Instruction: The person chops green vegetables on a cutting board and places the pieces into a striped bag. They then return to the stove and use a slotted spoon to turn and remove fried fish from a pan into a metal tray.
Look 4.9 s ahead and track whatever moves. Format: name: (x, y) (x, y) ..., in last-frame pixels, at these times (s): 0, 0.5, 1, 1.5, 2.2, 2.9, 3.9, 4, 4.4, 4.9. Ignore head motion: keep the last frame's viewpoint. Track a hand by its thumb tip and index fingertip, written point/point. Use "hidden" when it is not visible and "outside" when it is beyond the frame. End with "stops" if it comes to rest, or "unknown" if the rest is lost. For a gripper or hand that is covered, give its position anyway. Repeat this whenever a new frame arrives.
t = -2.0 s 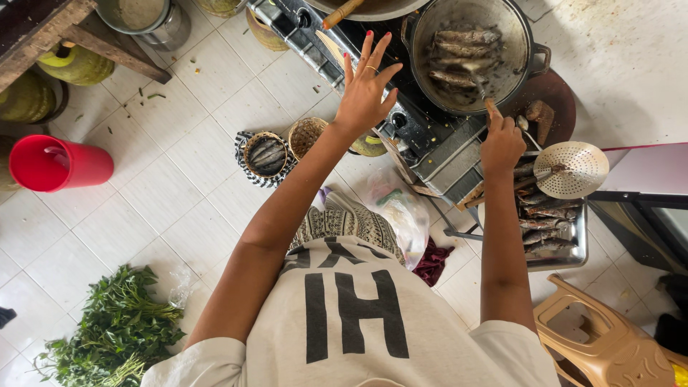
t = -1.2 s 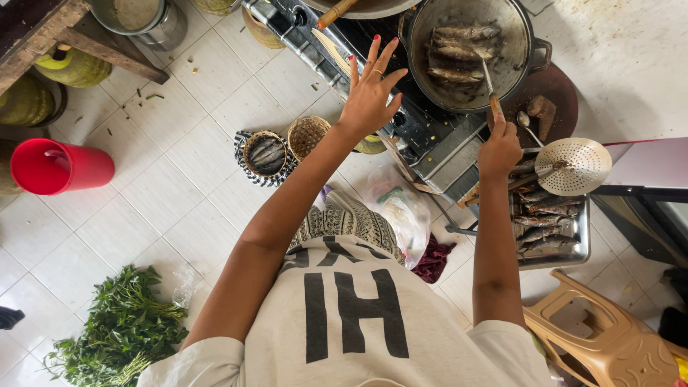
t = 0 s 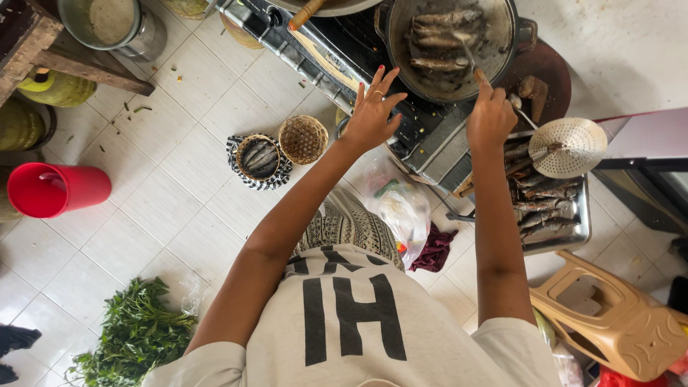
metal spatula with wooden handle: (475, 68) (478, 73) (475, 68) (462, 78) (443, 78) (442, 80) (449, 70) stops
round slotted skimmer spoon: (554, 149) (554, 149) (554, 149) (554, 149) (554, 149) (561, 136) (524, 31) (525, 24) (523, 23) (518, 24)
left hand: (398, 117)/(405, 99) (398, 117)/(404, 99) (446, 95)/(448, 94) (466, 91)/(479, 97) (442, 93)/(453, 98) (443, 91)/(454, 96) (454, 76)/(466, 81) (452, 77)/(465, 81) (450, 78)/(461, 84) (447, 76)/(460, 79)
right hand: (486, 98)/(488, 83) (491, 105)/(494, 90) (483, 97)/(487, 85) (462, 105)/(472, 95) (487, 173)/(517, 189) (496, 193)/(511, 191) (515, 78)/(540, 56) (516, 76)/(540, 52) (511, 80)/(535, 54) (503, 94)/(523, 59)

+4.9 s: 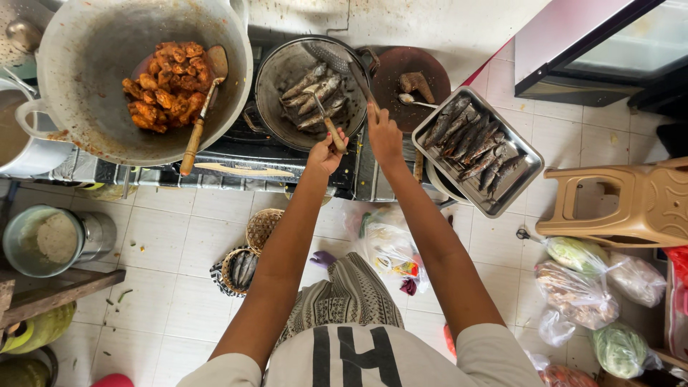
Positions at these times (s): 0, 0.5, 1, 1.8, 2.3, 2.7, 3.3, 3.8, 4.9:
metal spatula with wooden handle: (326, 118) (327, 122) (319, 132) (316, 153) (314, 148) (315, 143) stops
round slotted skimmer spoon: (344, 65) (361, 80) (360, 77) (356, 78) (360, 75) (343, 71) (337, 80) (334, 81) (313, 80)
left hand: (331, 122)/(343, 117) (332, 126)/(344, 121) (325, 151)/(338, 149) (322, 165)/(332, 168) (319, 161)/(329, 162) (323, 159)/(329, 155) stops
right hand: (374, 113)/(366, 83) (377, 146)/(380, 107) (383, 138)/(384, 108) (382, 135)/(381, 106) (389, 132)/(388, 102) (401, 108)/(385, 89) (393, 121)/(379, 99) (395, 119)/(378, 99) (349, 101)/(345, 89)

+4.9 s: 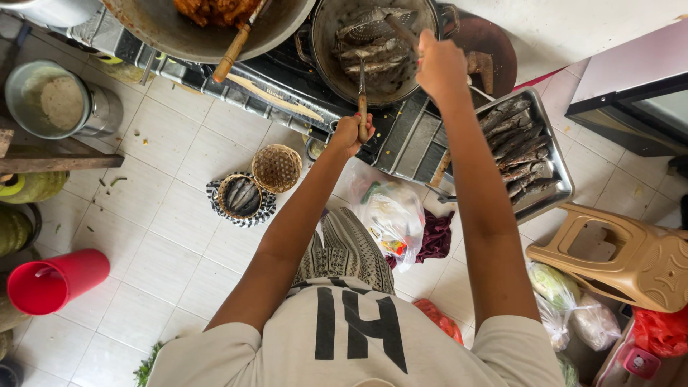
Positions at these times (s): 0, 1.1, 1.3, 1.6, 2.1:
metal spatula with wooden handle: (362, 95) (358, 88) (358, 83) (356, 73) (349, 95)
round slotted skimmer spoon: (387, 22) (393, 30) (398, 35) (408, 33) (393, 10)
left hand: (365, 110)/(375, 108) (361, 103)/(367, 101) (358, 93)/(366, 92) (357, 81)/(367, 79) (347, 110)/(359, 110)
right hand: (417, 60)/(419, 45) (411, 89)/(415, 84) (418, 95)/(423, 90) (426, 98)/(431, 92) (410, 65)/(413, 46)

